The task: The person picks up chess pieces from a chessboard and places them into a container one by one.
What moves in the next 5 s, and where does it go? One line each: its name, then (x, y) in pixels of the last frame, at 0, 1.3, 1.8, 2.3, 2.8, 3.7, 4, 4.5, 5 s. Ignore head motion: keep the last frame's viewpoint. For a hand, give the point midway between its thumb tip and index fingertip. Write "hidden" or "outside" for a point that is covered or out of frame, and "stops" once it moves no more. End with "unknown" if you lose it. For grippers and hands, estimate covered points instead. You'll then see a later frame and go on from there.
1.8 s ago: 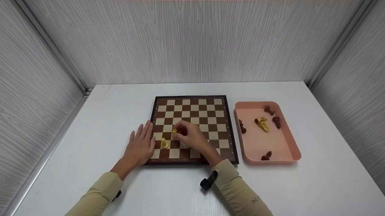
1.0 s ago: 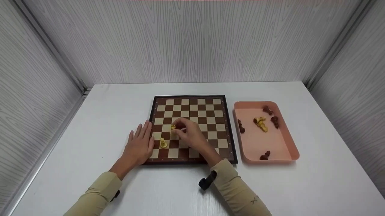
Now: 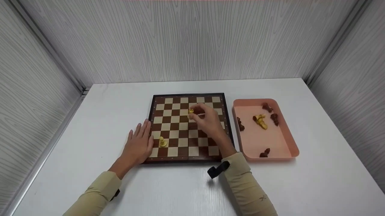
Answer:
yellow chess rook: (191, 113) (223, 104) (232, 104) (238, 104) (240, 106) hidden hidden hidden (240, 107)
right hand: (187, 109) (221, 99) (230, 99) (236, 100) (238, 101) (235, 100) (228, 100) (215, 101) (200, 106)

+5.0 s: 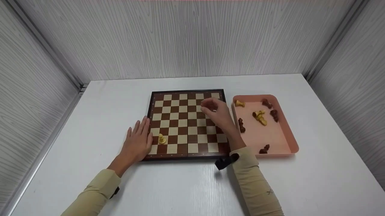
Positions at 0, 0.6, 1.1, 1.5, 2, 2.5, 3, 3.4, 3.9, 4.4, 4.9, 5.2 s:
yellow chess pawn: (162, 139) (162, 139) (162, 139) (162, 139) (161, 138) (161, 138) (161, 134) (166, 127) (176, 120) (190, 111) (207, 105) (216, 103)
right hand: (199, 103) (183, 110) (169, 120) (162, 128) (157, 134) (156, 134) (157, 130) (162, 122) (173, 114) (187, 105) (204, 99) (213, 97)

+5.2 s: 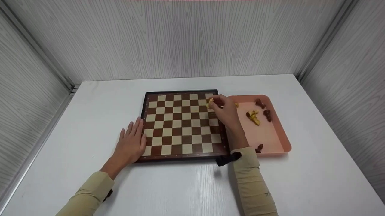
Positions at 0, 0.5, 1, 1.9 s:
yellow chess pawn: (210, 104) (224, 103) (234, 104) (233, 112)
right hand: (207, 98) (222, 97) (233, 99) (238, 97)

